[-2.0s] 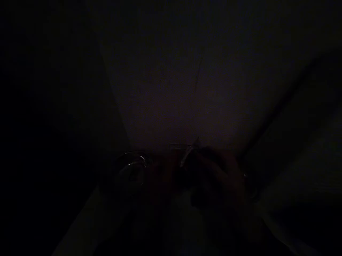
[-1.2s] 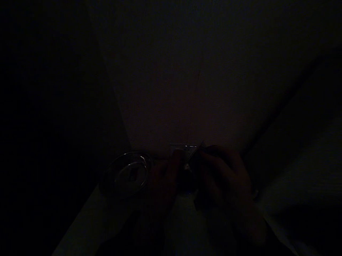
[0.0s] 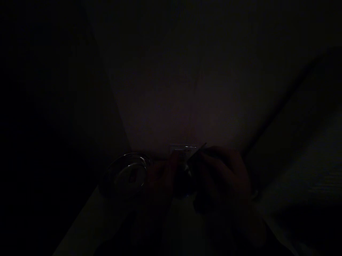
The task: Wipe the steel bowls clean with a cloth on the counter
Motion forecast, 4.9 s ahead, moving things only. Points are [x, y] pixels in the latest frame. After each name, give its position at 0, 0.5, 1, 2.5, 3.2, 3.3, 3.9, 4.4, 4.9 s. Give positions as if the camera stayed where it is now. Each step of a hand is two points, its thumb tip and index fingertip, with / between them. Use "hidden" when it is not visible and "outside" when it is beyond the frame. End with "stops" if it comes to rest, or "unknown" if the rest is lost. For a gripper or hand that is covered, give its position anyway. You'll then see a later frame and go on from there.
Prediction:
small steel bowl: [191, 170] [190, 169] [190, 168] [189, 154] [191, 161] [191, 159] [191, 164] stops
dark cloth: [204, 183] [204, 182] [201, 181] [194, 190] [201, 183] [196, 186] [207, 181] [201, 183] [196, 186]
left hand: [177, 152]/[183, 169] [178, 153]/[183, 170] [178, 153]/[183, 166] [167, 146]/[173, 156] [179, 151]/[183, 161] [179, 151]/[182, 161] [182, 152]/[182, 162] stops
right hand: [201, 167]/[197, 155] [200, 167]/[196, 153] [198, 170]/[192, 156] [191, 186]/[183, 175] [196, 174]/[190, 160] [190, 180]/[182, 169] [201, 166]/[198, 153] [199, 171]/[193, 158] [192, 177]/[186, 163]

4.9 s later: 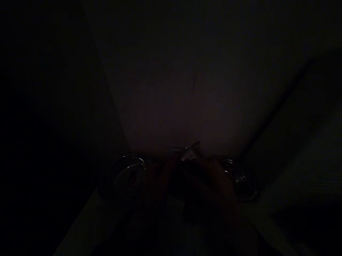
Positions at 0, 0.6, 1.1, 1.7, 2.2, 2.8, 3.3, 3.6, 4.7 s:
small steel bowl: [188, 166] [187, 173] [187, 173] [187, 173] [187, 172] [186, 167] [183, 159] stops
dark cloth: [193, 188] [202, 187] [196, 192] [201, 186] [201, 187] [223, 175] [193, 177] [220, 183] [222, 186]
left hand: [180, 156]/[181, 165] [180, 157]/[181, 170] [179, 158]/[181, 174] [176, 158]/[180, 171] [177, 156]/[180, 169] [176, 153]/[179, 166] [168, 148]/[173, 157] [166, 148]/[172, 158] [163, 146]/[167, 157]
right hand: [189, 179]/[183, 166] [197, 171]/[192, 159] [194, 177]/[184, 165] [198, 170]/[192, 158] [196, 172]/[192, 158] [219, 165]/[222, 148] [201, 173]/[194, 153] [223, 157]/[215, 144] [218, 157]/[216, 139]

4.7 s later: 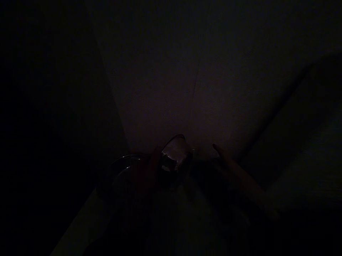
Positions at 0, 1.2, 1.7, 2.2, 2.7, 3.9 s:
dark cloth: [216, 187] [206, 194] [188, 179] [191, 171] [184, 179] [186, 175]
left hand: [158, 146]/[162, 157] [158, 148]/[162, 158] [163, 150]/[169, 160] [158, 148]/[165, 158] [160, 151]/[167, 157] [166, 152]/[172, 163]
right hand: [213, 158]/[212, 140] [212, 185]/[204, 178] [199, 161]/[198, 154] [189, 166]/[192, 144] [181, 180]/[179, 157] [183, 172]/[180, 155]

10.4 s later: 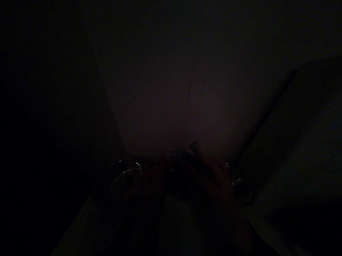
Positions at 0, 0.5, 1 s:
dark cloth: [194, 180] [192, 181] [187, 186]

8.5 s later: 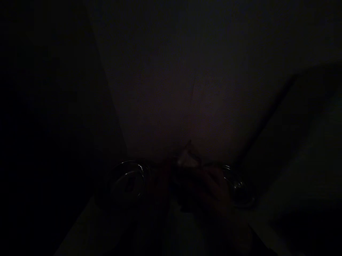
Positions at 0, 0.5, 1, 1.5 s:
small steel bowl: [186, 167] [187, 174] [186, 178] [186, 184]
dark cloth: [190, 188] [193, 187] [205, 187] [203, 185]
right hand: [190, 186]/[182, 176] [194, 182]/[186, 172] [198, 177]/[191, 167] [198, 177]/[192, 167]

